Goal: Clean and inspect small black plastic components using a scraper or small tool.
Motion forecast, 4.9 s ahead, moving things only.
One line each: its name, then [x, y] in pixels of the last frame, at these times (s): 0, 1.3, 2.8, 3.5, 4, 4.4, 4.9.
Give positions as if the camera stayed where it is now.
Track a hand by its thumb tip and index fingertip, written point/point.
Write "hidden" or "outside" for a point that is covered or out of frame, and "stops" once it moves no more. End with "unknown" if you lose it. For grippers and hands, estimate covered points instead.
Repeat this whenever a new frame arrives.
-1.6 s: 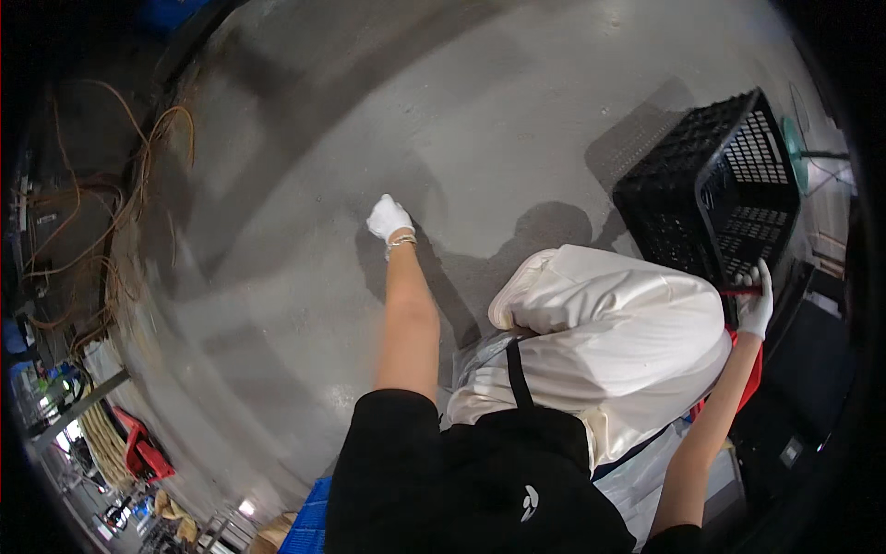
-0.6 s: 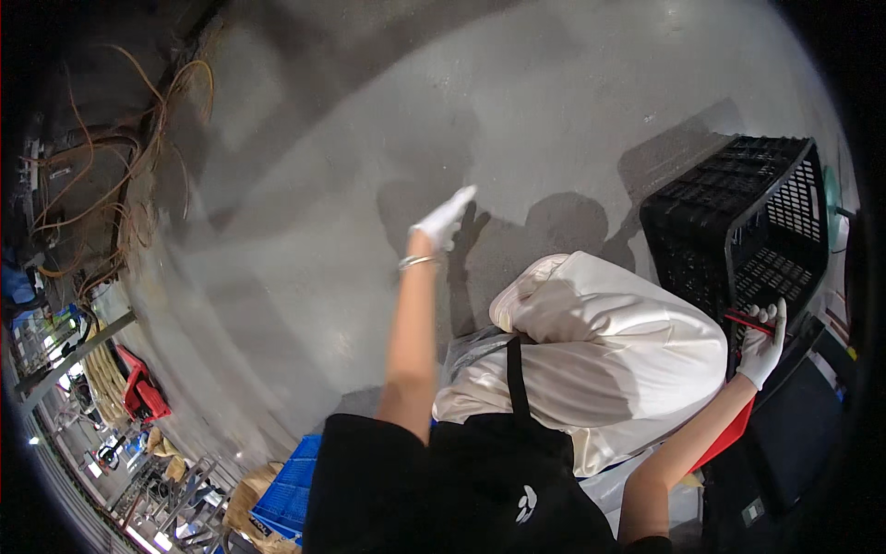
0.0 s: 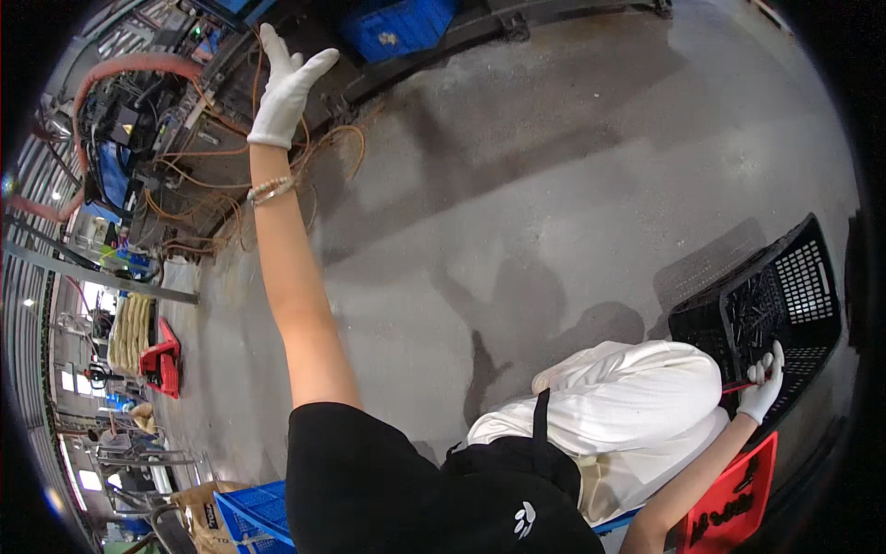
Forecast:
red and black utility knife: [741, 386] outside outside outside outside outside outside
left hand: [332, 55]/[273, 30] [577, 226]/[580, 211] [758, 426]/[761, 428] unknown
right hand: [779, 355]/[777, 340] outside outside outside outside outside outside

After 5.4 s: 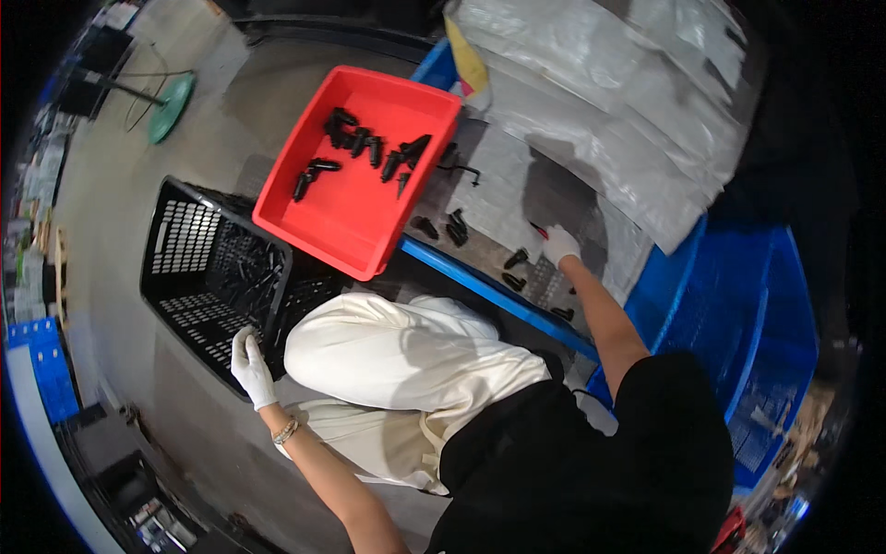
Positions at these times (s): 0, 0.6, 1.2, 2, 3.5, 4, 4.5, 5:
red and black utility knife: [543, 233] [467, 217] [486, 204] hidden [354, 300] [289, 412] [323, 475] [314, 480]
thin black plastic sprue: [461, 170] [461, 170] [478, 193] hidden hidden hidden hidden hidden
black plastic component: hidden hidden hidden hidden [342, 314] [293, 423] [317, 486] [319, 491]
black plastic component: hidden hidden hidden hidden [327, 317] [279, 461] [324, 510] [338, 504]
left hand: [248, 337]/[250, 329] [253, 342]/[255, 335] [261, 317]/[265, 310] [258, 321]/[260, 313] [295, 362]/[271, 340] [270, 458]/[265, 454] [317, 497]/[302, 494] [329, 493]/[324, 489]
right hand: [547, 237]/[543, 232] [471, 220]/[472, 221] [489, 212]/[492, 210] [790, 281]/[792, 279] [351, 323]/[344, 308] [270, 410]/[274, 418] [304, 475]/[313, 483] [316, 494]/[312, 490]

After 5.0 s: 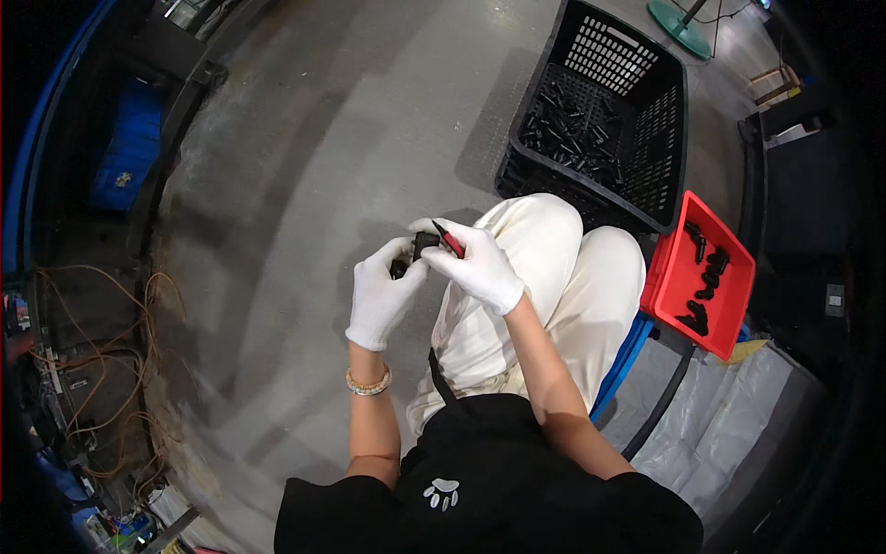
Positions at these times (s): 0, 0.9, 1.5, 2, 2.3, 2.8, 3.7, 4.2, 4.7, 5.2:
red and black utility knife: [453, 244] [476, 218] [491, 272] [491, 276] [486, 278] [430, 223] [556, 246] [487, 265] [496, 282] [478, 265]
black plastic component: [425, 245] [415, 256] [421, 253] [417, 255] [407, 260] [369, 282] [584, 161] hidden hidden hidden
black plastic component: [399, 269] [416, 281] [432, 291] [430, 293] [418, 297] [385, 314] [442, 270] [442, 272] [457, 269] [415, 253]
left hand: [425, 261]/[417, 246] [422, 261]/[421, 248] [431, 264]/[434, 244] [427, 265]/[430, 244] [415, 270]/[420, 251] [378, 292]/[387, 278] [442, 242]/[435, 211] [446, 281]/[447, 210] [457, 280]/[456, 250] [400, 240]/[421, 244]
right hand: [430, 246]/[421, 232] [461, 225]/[453, 246] [479, 273]/[462, 244] [473, 281]/[453, 250] [459, 283]/[442, 254] [424, 228]/[417, 219] [578, 183]/[574, 185] [462, 270]/[453, 243] [470, 253]/[485, 270] [478, 273]/[467, 259]

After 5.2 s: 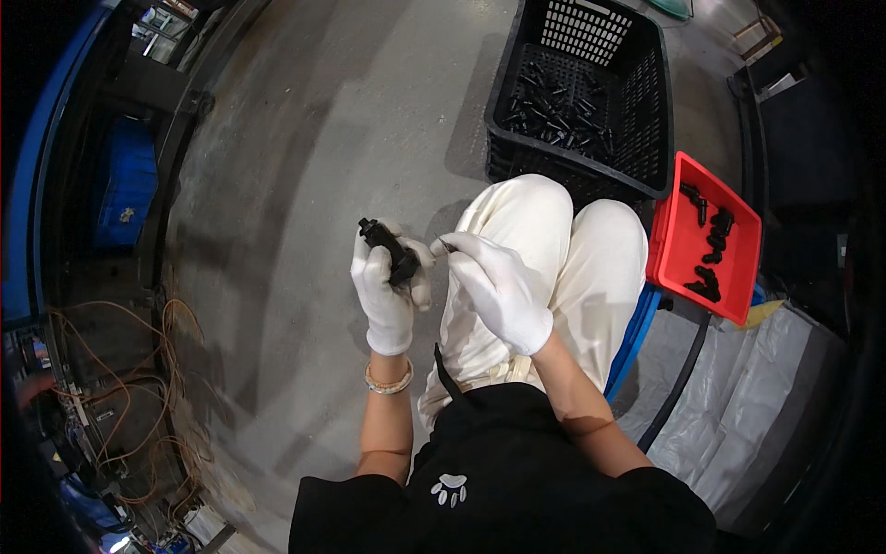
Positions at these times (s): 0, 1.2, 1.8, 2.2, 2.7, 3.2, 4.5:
red and black utility knife: [454, 252] [457, 272] [531, 205] [550, 204] [578, 203] [609, 202] [495, 238]
black plastic component: [389, 249] [395, 264] [512, 120] hidden hidden hidden hidden
black plastic component: [700, 211] [700, 211] [700, 211] [700, 211] [707, 199] [553, 215] [446, 204]
left hand: [371, 238]/[395, 239] [389, 259]/[398, 251] [420, 208]/[412, 182] [388, 238]/[385, 219] [447, 234]/[453, 220] [542, 198]/[552, 214] [441, 207]/[457, 203]
right hand: [454, 260]/[443, 248] [429, 262]/[422, 246] [532, 144]/[526, 139] [703, 202]/[707, 206] [713, 199]/[711, 203] [571, 199]/[556, 187] [495, 245]/[482, 215]

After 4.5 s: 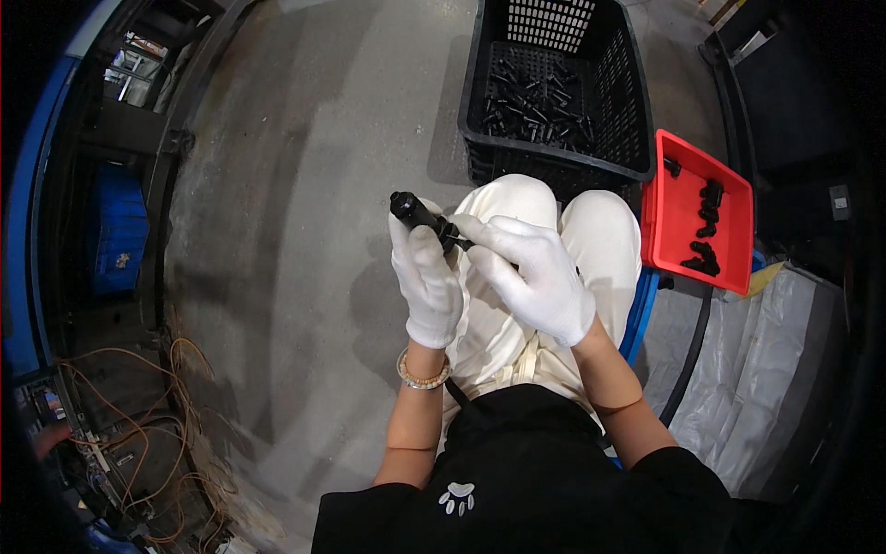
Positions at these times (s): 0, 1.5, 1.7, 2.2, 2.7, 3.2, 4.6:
red and black utility knife: [478, 249] hidden hidden hidden [456, 251] [465, 264] [557, 201]
black plastic component: [671, 166] [671, 166] [663, 163] [637, 184] [400, 236] [407, 238] [456, 193]
left hand: [419, 227]/[437, 218] [537, 113]/[536, 98] [495, 168]/[499, 152] [479, 207]/[481, 190] [382, 224]/[415, 224] [394, 229]/[412, 227] [449, 180]/[463, 196]
right hand: [478, 256]/[463, 228] [682, 176]/[682, 167] [667, 174]/[669, 160] [635, 172]/[626, 145] [477, 253]/[451, 242] [456, 272]/[446, 238] [541, 194]/[532, 180]

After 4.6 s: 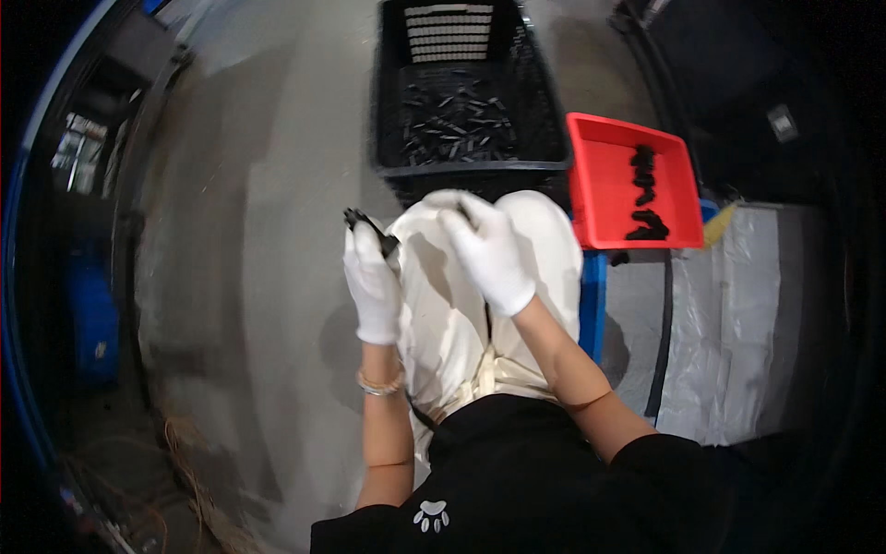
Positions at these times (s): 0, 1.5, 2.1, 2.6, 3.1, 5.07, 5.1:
red and black utility knife: [465, 216] [523, 228] [456, 269] [446, 268] [455, 269] hidden hidden
black plastic component: [645, 216] [483, 231] [414, 237] [407, 239] [405, 240] hidden hidden
black plastic component: [640, 234] [640, 234] [640, 234] [640, 234] [640, 234] [622, 227] [622, 219]
left hand: [360, 222]/[380, 233] [467, 238]/[483, 234] [396, 246]/[422, 241] [393, 245]/[413, 243] [392, 240]/[416, 240] [424, 220]/[437, 200] [427, 221]/[439, 202]
right hand: [446, 214]/[437, 202] [483, 229]/[473, 203] [457, 276]/[442, 248] [447, 273]/[430, 246] [453, 273]/[435, 239] [628, 231]/[629, 224] [627, 223]/[627, 217]

